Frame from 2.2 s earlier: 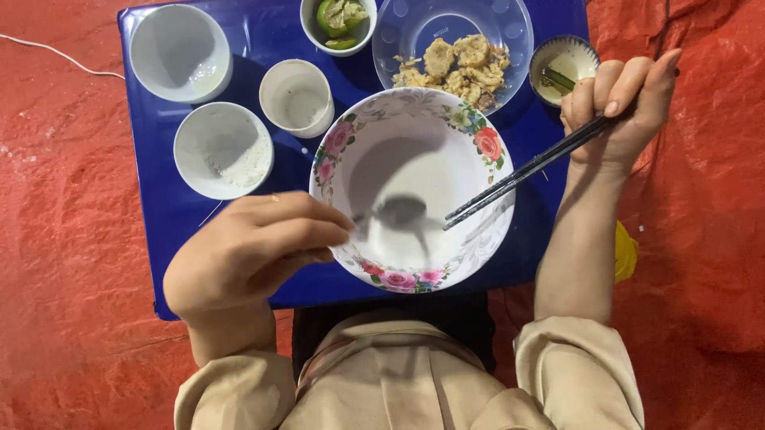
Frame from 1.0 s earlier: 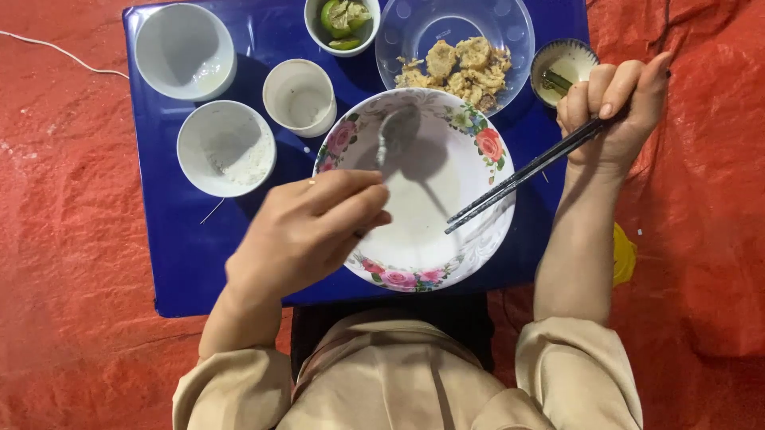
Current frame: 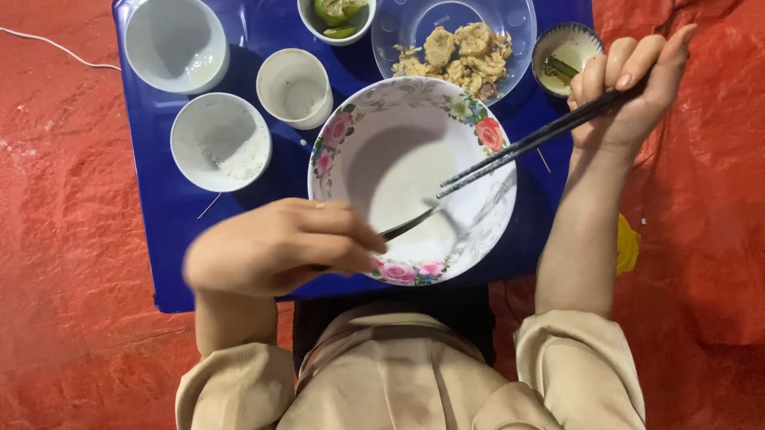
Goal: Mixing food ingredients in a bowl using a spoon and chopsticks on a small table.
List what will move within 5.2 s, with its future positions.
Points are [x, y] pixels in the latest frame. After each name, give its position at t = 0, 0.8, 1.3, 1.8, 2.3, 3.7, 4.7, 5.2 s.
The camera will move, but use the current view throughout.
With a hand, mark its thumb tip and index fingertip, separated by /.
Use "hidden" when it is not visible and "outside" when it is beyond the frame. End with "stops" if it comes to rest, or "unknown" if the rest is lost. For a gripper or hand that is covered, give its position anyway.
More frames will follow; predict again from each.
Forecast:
metal spoon: [400, 229] [369, 161] [385, 234] [375, 180] [369, 241] [424, 231] [386, 199] [423, 244]
pair of black chopsticks: [553, 129] [551, 122] [551, 125] [554, 121] [557, 124] [570, 131] [564, 129] [569, 133]
left hand: [354, 266]/[367, 268] [338, 208]/[355, 197] [377, 257]/[372, 239] [392, 230]/[391, 211] [332, 288]/[343, 278] [385, 282]/[405, 272] [360, 258]/[371, 240] [393, 314]/[417, 294]
right hand: [696, 47]/[637, 88] [688, 45]/[628, 88] [687, 47]/[628, 91] [707, 47]/[646, 86] [706, 42]/[649, 84] [701, 41]/[655, 89] [694, 37]/[647, 83] [698, 39]/[654, 84]

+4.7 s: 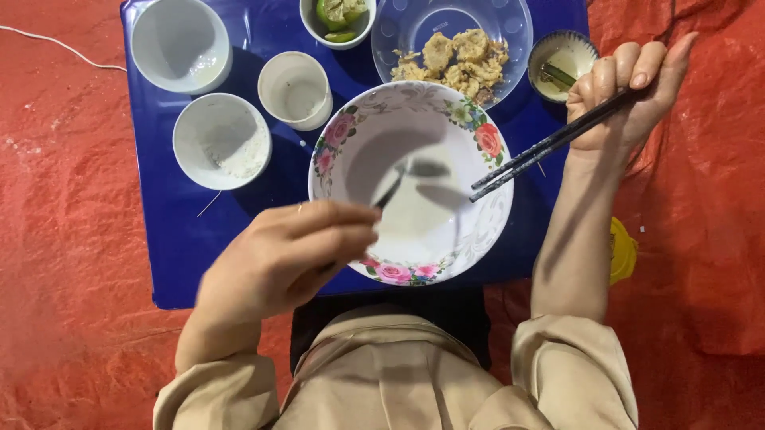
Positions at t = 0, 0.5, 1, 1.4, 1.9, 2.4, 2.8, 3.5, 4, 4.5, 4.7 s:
metal spoon: [384, 199] [419, 245] [424, 196] [336, 189] [393, 151] [379, 213] [348, 239] [394, 171] [378, 177] [347, 170] [337, 151]
pair of black chopsticks: [563, 135] [568, 139] [569, 136] [563, 134] [569, 135] [555, 126] [550, 119] [570, 101] [566, 110] [551, 141] [546, 138]
left hand: [357, 258]/[368, 240] [389, 313]/[412, 294] [356, 233]/[378, 243] [309, 237]/[321, 223] [366, 207]/[382, 190] [375, 269]/[377, 245] [349, 303]/[363, 279] [400, 222]/[405, 203] [368, 210]/[371, 195] [330, 161]/[332, 158] [306, 133]/[305, 133]
right hand: [691, 46]/[645, 91] [695, 48]/[651, 92] [695, 47]/[651, 91] [686, 41]/[646, 88] [694, 41]/[649, 87] [686, 39]/[640, 86] [699, 42]/[640, 83] [703, 47]/[656, 79] [693, 44]/[647, 83] [675, 58]/[617, 105] [659, 60]/[609, 106]

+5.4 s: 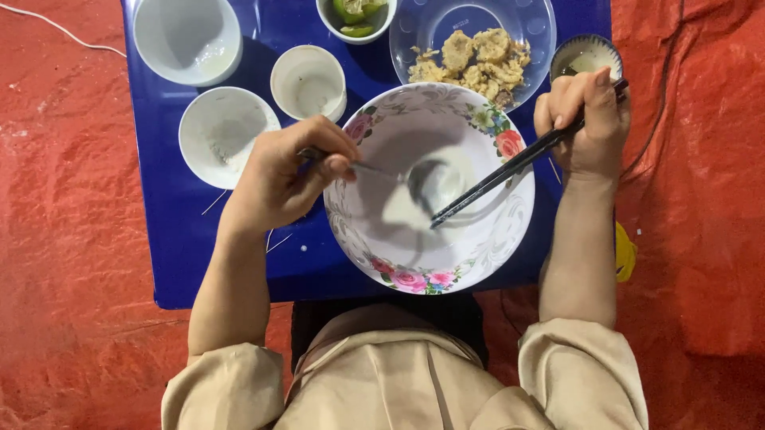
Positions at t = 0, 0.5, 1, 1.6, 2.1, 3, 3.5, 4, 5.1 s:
metal spoon: [373, 171] [352, 158] [356, 162] [350, 166] [348, 165] [332, 154] [337, 152] [340, 153] [319, 240]
pair of black chopsticks: [532, 152] [541, 150] [542, 151] [544, 152] [544, 151] [525, 137] [533, 136] [531, 134] [546, 134]
left hand: [353, 167]/[347, 162] [330, 147]/[320, 148] [323, 165]/[321, 165] [261, 200]/[276, 190] [256, 201]/[270, 193] [312, 171]/[310, 171] [318, 171]/[315, 173] [324, 183]/[322, 182] [257, 270]/[264, 255]
right hand: [606, 75]/[569, 122] [624, 73]/[585, 118] [626, 74]/[586, 120] [634, 75]/[593, 121] [638, 76]/[596, 120] [635, 133]/[572, 129] [631, 122]/[577, 126] [622, 112]/[575, 123] [616, 92]/[604, 114]

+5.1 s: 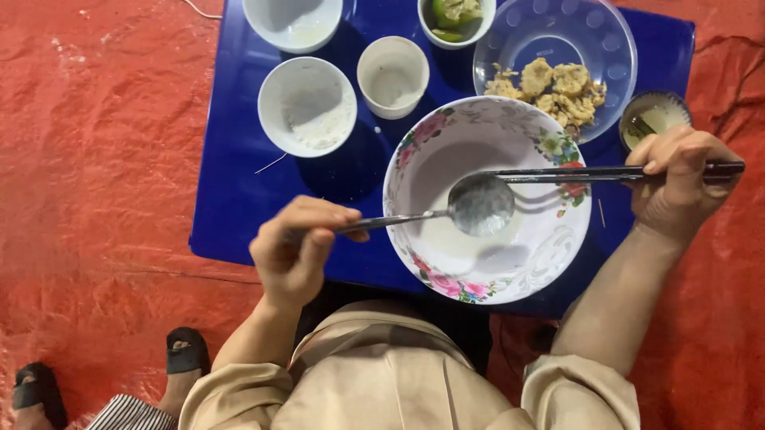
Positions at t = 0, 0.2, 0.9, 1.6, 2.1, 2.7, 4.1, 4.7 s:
metal spoon: [394, 220] [323, 194] [245, 135] [245, 139] [253, 160] [433, 199] [419, 179] [437, 184]
pair of black chopsticks: [610, 174] [611, 169] [605, 168] [606, 168] [616, 166] [639, 167] [634, 185] [633, 182]
left hand: [330, 234]/[338, 221] [205, 215]/[224, 199] [242, 170]/[237, 165] [223, 159]/[218, 160] [187, 208]/[188, 195] [408, 269]/[408, 255] [417, 141]/[412, 153] [432, 158]/[422, 165]
right hand: [693, 149]/[670, 167] [697, 142]/[668, 167] [702, 135]/[678, 157] [701, 137]/[674, 164] [719, 131]/[683, 162] [759, 138]/[700, 166] [758, 148]/[700, 182] [746, 161]/[691, 184]

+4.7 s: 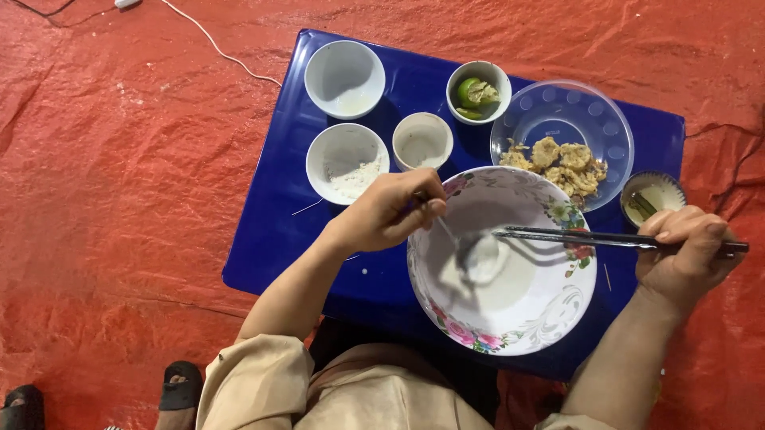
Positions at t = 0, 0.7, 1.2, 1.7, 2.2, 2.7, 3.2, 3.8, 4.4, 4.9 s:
metal spoon: [446, 229] [448, 231] [437, 242] [415, 217] [429, 203] [439, 197] [437, 194] [443, 197] stops
pair of black chopsticks: [622, 240] [611, 236] [614, 241] [621, 238] [630, 244] [600, 234] [584, 235] [570, 224] [584, 237] [572, 230]
left hand: [443, 207]/[433, 212] [439, 213]/[435, 215] [435, 222]/[433, 222] [405, 186]/[402, 193] [415, 197]/[410, 198] [415, 207]/[413, 203] [419, 202]/[414, 198] [429, 211]/[423, 209] stops
right hand: [716, 226]/[674, 245] [697, 224]/[660, 245] [706, 225]/[663, 246] [718, 224]/[670, 244] [751, 233]/[696, 248] [698, 235]/[654, 242] [657, 245]/[624, 239] [630, 238]/[606, 227] [627, 232]/[613, 237] [626, 233]/[604, 232]

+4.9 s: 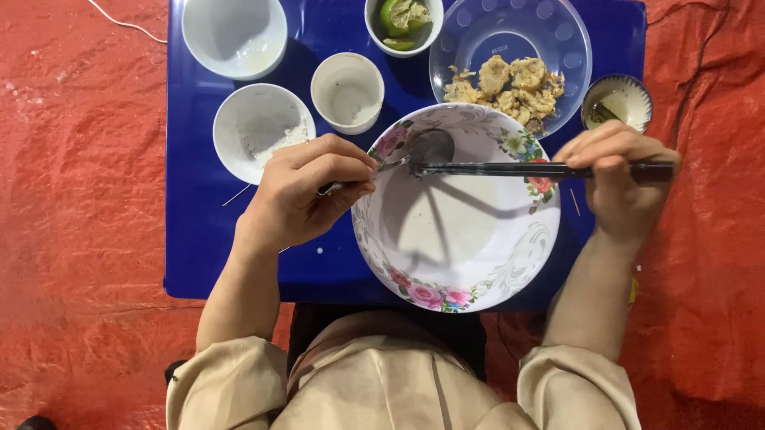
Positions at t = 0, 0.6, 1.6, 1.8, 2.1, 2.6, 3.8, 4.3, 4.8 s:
left hand: [370, 184]/[367, 181] [370, 185]/[364, 182] [368, 197]/[369, 194] [369, 200]/[373, 196] [368, 200]/[372, 198] [366, 201]/[369, 197] [362, 202]/[365, 200] stops
right hand: [604, 167]/[580, 165] [602, 162]/[583, 170] [590, 155]/[574, 160] [615, 151]/[596, 157] [608, 150]/[591, 160] [595, 148]/[579, 163] [599, 163]/[584, 166] [617, 159]/[600, 165] [603, 158]/[588, 169]

